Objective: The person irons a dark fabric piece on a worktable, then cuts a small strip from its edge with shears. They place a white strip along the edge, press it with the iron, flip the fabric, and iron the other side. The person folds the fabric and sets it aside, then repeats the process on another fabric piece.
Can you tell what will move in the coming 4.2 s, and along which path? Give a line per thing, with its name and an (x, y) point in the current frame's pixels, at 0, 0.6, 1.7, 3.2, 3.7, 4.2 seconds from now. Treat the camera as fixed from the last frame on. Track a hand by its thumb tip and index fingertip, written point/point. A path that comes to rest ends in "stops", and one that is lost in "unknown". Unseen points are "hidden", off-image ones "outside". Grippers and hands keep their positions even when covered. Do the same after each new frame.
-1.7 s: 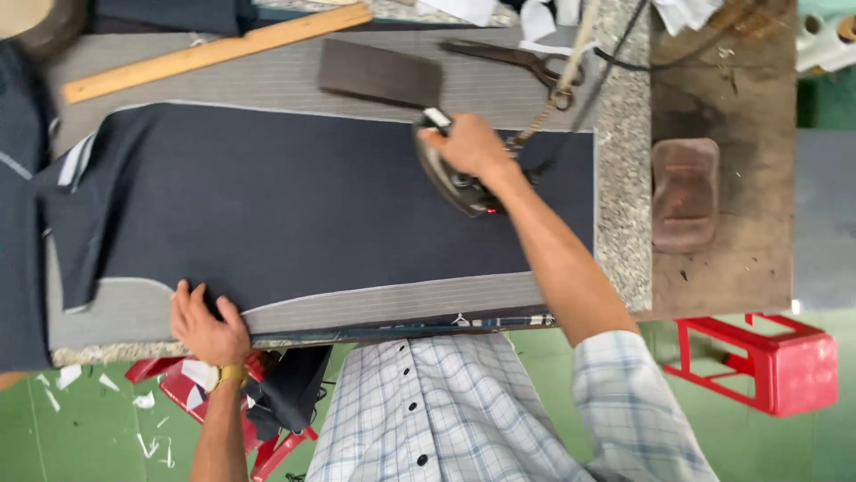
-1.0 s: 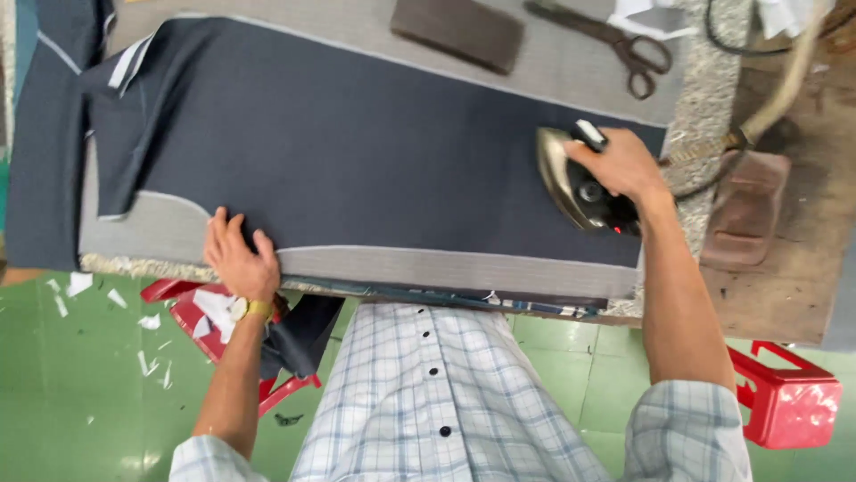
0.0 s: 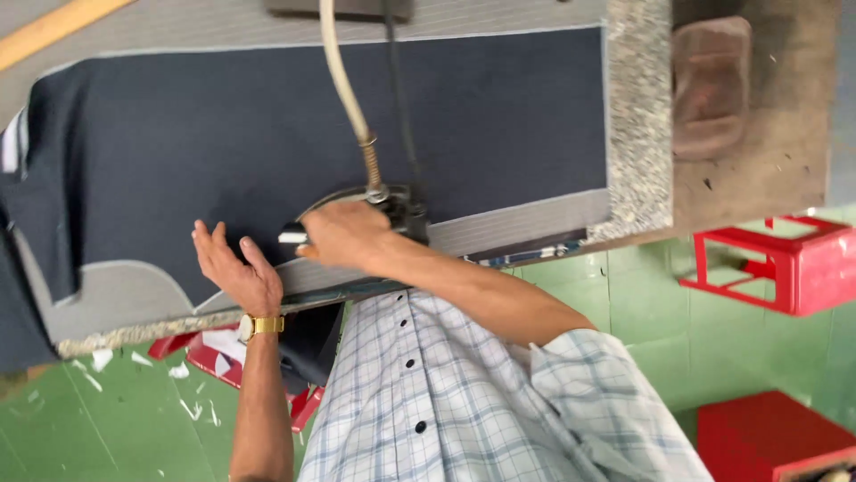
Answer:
steam iron with black handle: (364, 221) (613, 173) hidden (741, 71) stops
dark navy trouser panel: (314, 141) (341, 152) (331, 159) (257, 99) (287, 199) (296, 170)
left hand: (245, 237)/(222, 221) (290, 215)/(269, 201) (184, 239)/(152, 232) unknown
right hand: (305, 250)/(322, 237) (604, 140)/(620, 148) unknown

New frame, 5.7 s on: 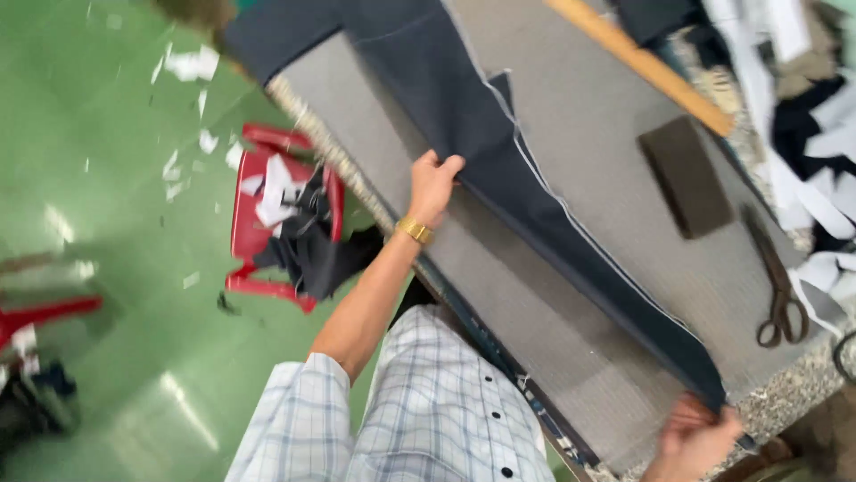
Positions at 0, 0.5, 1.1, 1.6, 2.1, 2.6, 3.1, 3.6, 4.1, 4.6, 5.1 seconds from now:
dark navy trouser panel: (522, 187) (452, 293) (342, 287) hidden hidden hidden hidden hidden hidden hidden hidden
dark navy trouser panel: (278, 33) (278, 33) (278, 33) (278, 33) outside outside (561, 129) (664, 316) (618, 269) (619, 275) (698, 274)
left hand: (461, 160)/(448, 169) (237, 252)/(212, 226) (162, 226)/(124, 199) (247, 220)/(248, 235) (348, 56)/(332, 20) (321, 21)/(305, 17) (502, 92)/(484, 108) (584, 165)/(560, 181) (525, 274)/(541, 247) (522, 236)/(520, 234) (628, 112)/(627, 106)
right hand: (725, 409)/(713, 422) (692, 363)/(693, 319) (503, 368)/(492, 376) (541, 315)/(530, 310) (611, 332)/(599, 323) (608, 363)/(599, 352) (601, 322)/(592, 306) (690, 360)/(733, 357) (672, 348)/(689, 343) (712, 361)/(721, 365) (739, 349)/(787, 353)

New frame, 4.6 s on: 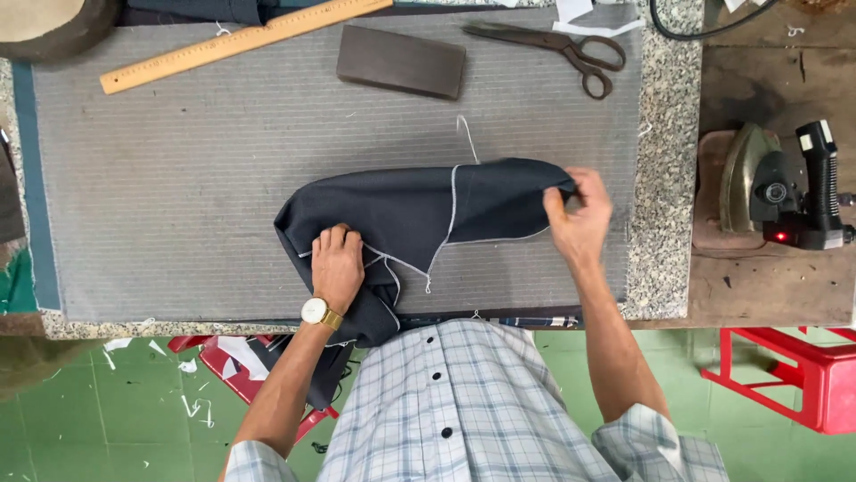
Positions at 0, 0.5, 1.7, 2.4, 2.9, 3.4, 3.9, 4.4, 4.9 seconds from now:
dark navy trouser panel: (401, 221) (391, 196) (411, 215) (361, 183) (345, 212) (346, 204) (345, 205) (339, 208) (337, 203)
large metal tailor's shears: (562, 44) (562, 44) (562, 44) (562, 44) (562, 44) (562, 44) (558, 44) (558, 52) (613, 166)
dark rectangular block: (400, 62) (400, 62) (400, 62) (400, 62) (400, 62) (400, 62) (400, 62) (400, 62) (417, 36)
left hand: (359, 242)/(357, 243) (252, 132)/(248, 129) (301, 292)/(294, 273) (69, 281)/(64, 229) (143, 288)/(149, 258) (368, 218)/(350, 187) (389, 223)/(372, 190) (405, 191)/(387, 157) (434, 65)/(427, 30)
right hand: (549, 185)/(556, 181) (547, 162)/(570, 132) (576, 143)/(567, 138) (591, 223)/(565, 210) (498, 274)/(492, 268) (487, 216)/(492, 184) (584, 106)/(579, 70) (586, 99)/(578, 68) (614, 208)/(608, 195)

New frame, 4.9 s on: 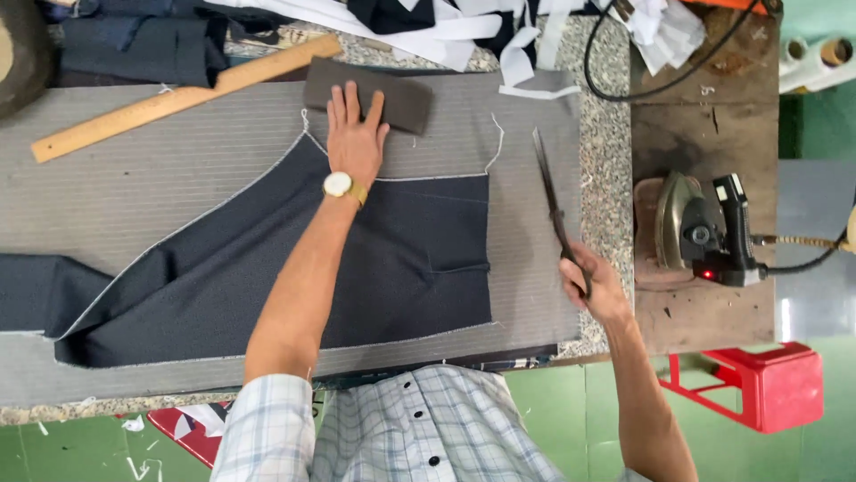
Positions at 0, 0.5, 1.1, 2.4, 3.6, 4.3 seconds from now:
large metal tailor's shears: (558, 221) (549, 240) (553, 212) (367, 151) (564, 162) (570, 173)
left hand: (387, 124)/(379, 93) (454, 224)/(452, 210) (451, 232)/(454, 215) (320, 112)/(306, 114) (236, 199)/(228, 194) (282, 266)/(246, 246)
right hand: (562, 260)/(556, 246) (564, 271)/(561, 260) (579, 246)/(577, 223) (395, 181)/(401, 167) (579, 208)/(581, 176) (471, 276)/(487, 243)

